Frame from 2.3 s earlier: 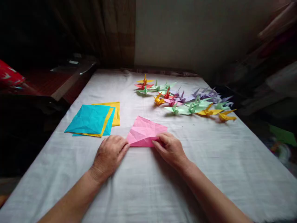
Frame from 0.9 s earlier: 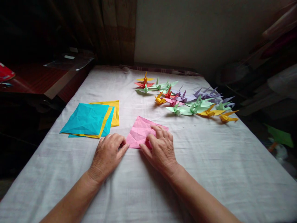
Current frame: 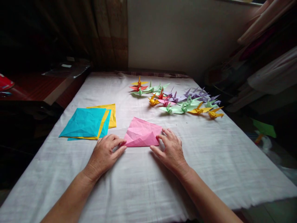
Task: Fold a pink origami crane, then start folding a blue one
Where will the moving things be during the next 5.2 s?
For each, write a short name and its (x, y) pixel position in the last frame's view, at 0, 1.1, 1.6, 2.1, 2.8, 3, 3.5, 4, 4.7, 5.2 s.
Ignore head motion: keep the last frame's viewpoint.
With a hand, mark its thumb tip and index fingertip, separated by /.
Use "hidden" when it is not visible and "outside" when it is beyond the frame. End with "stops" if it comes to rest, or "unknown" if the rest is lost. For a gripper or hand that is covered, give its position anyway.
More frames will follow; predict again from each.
left hand: (124, 146)/(126, 144) (136, 158)/(138, 149) (131, 153)/(134, 143) (136, 153)/(134, 144) unknown
right hand: (153, 146)/(156, 139) (146, 146)/(143, 149) (157, 140)/(149, 139) (150, 156)/(150, 150) (153, 152)/(151, 152) (155, 150)/(154, 152) (154, 149)/(154, 151) (154, 150)/(148, 149) (156, 159)/(152, 150) (156, 159)/(152, 150)

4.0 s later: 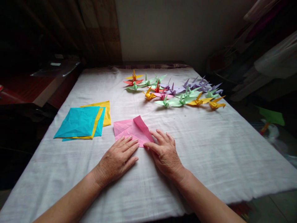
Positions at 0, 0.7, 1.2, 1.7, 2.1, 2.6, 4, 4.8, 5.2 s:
left hand: (136, 158)/(140, 145) (122, 163)/(128, 146) (122, 143)/(120, 134) (120, 148)/(123, 148) (114, 153)/(120, 153) (113, 152)/(119, 147) (118, 141)/(115, 144) (116, 141)/(115, 143) (116, 141)/(116, 142)
right hand: (150, 146)/(144, 146) (153, 156)/(149, 147) (153, 155)/(148, 146) (155, 152)/(150, 140) (152, 147)/(148, 138) (146, 150)/(144, 151) (147, 139)/(149, 141) (130, 142)/(137, 140) (151, 143)/(156, 140)

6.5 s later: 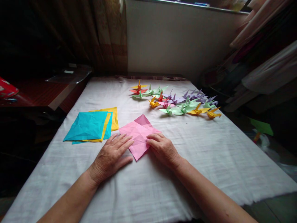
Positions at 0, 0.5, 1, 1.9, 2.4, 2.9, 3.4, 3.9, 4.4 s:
pink origami paper: (140, 136) (140, 136) (138, 134) (136, 135) (135, 134) (136, 136) (139, 137) (138, 144) (137, 139)
left hand: (132, 154)/(134, 142) (130, 151)/(133, 142) (127, 148)/(132, 145) (127, 141)/(127, 131) (141, 163)/(146, 150) (123, 159)/(129, 148) (137, 150)/(138, 137) (129, 154)/(134, 155) (119, 149)/(123, 145)
right hand: (149, 143)/(146, 145) (154, 137)/(150, 141) (153, 147)/(144, 139) (151, 148)/(150, 148) (150, 149)/(147, 149) (156, 152)/(150, 151) (154, 152)/(151, 150) (152, 157)/(144, 149) (155, 148)/(149, 148)

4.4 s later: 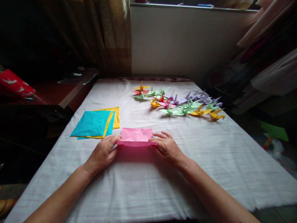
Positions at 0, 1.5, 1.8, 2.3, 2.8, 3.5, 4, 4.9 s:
left hand: (119, 145)/(123, 142) (142, 163)/(144, 143) (143, 163)/(143, 143) (142, 162)/(143, 143) (141, 165)/(145, 147) (119, 165)/(124, 148) (120, 163)/(125, 147) (136, 145)/(135, 147)
right hand: (154, 146)/(148, 147) (152, 141)/(152, 138) (151, 142)/(147, 137) (150, 142)/(146, 137) (146, 145)/(147, 137) (145, 145)/(146, 136) (126, 165)/(126, 145) (148, 149)/(143, 147)

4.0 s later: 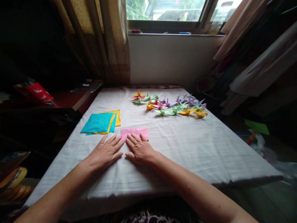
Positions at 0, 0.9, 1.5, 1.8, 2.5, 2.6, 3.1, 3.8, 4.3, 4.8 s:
pink origami paper: (135, 134) (134, 133) (136, 144) (137, 148) (133, 139) stops
left hand: (122, 153)/(125, 141) (134, 139)/(133, 141) (127, 147)/(132, 146) (129, 149)/(132, 150) (128, 145)/(127, 147) (128, 144)/(126, 142) (132, 148)/(135, 139) (130, 148)/(133, 138) (128, 150)/(129, 136) (131, 143)/(129, 136)
right hand: (126, 153)/(126, 139) (144, 141)/(140, 141) (147, 144)/(142, 139) (146, 147)/(141, 146) (140, 142)/(140, 143) (139, 141)/(140, 142) (139, 141)/(135, 136) (141, 147)/(137, 147) (143, 146)/(139, 145) (142, 143)/(139, 143)

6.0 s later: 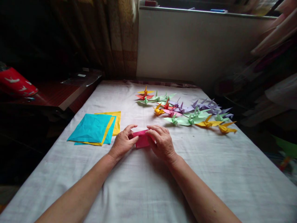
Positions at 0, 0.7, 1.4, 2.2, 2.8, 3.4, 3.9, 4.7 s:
pink origami paper: (142, 139) (141, 154) (141, 149) (141, 148) (139, 145) (141, 149) (140, 150) (144, 143)
left hand: (139, 137)/(138, 127) (130, 151)/(138, 150) (135, 159)/(135, 158) (138, 155)/(134, 157) (137, 155)/(135, 156) (135, 155)/(134, 155) (128, 146)/(134, 143) (140, 150)/(141, 148)
right hand: (147, 135)/(144, 133) (152, 162)/(148, 162) (152, 163)/(153, 168) (150, 157)/(155, 165) (144, 171)/(139, 158) (157, 186)/(149, 168) (154, 172)/(150, 168) (164, 153)/(164, 138)

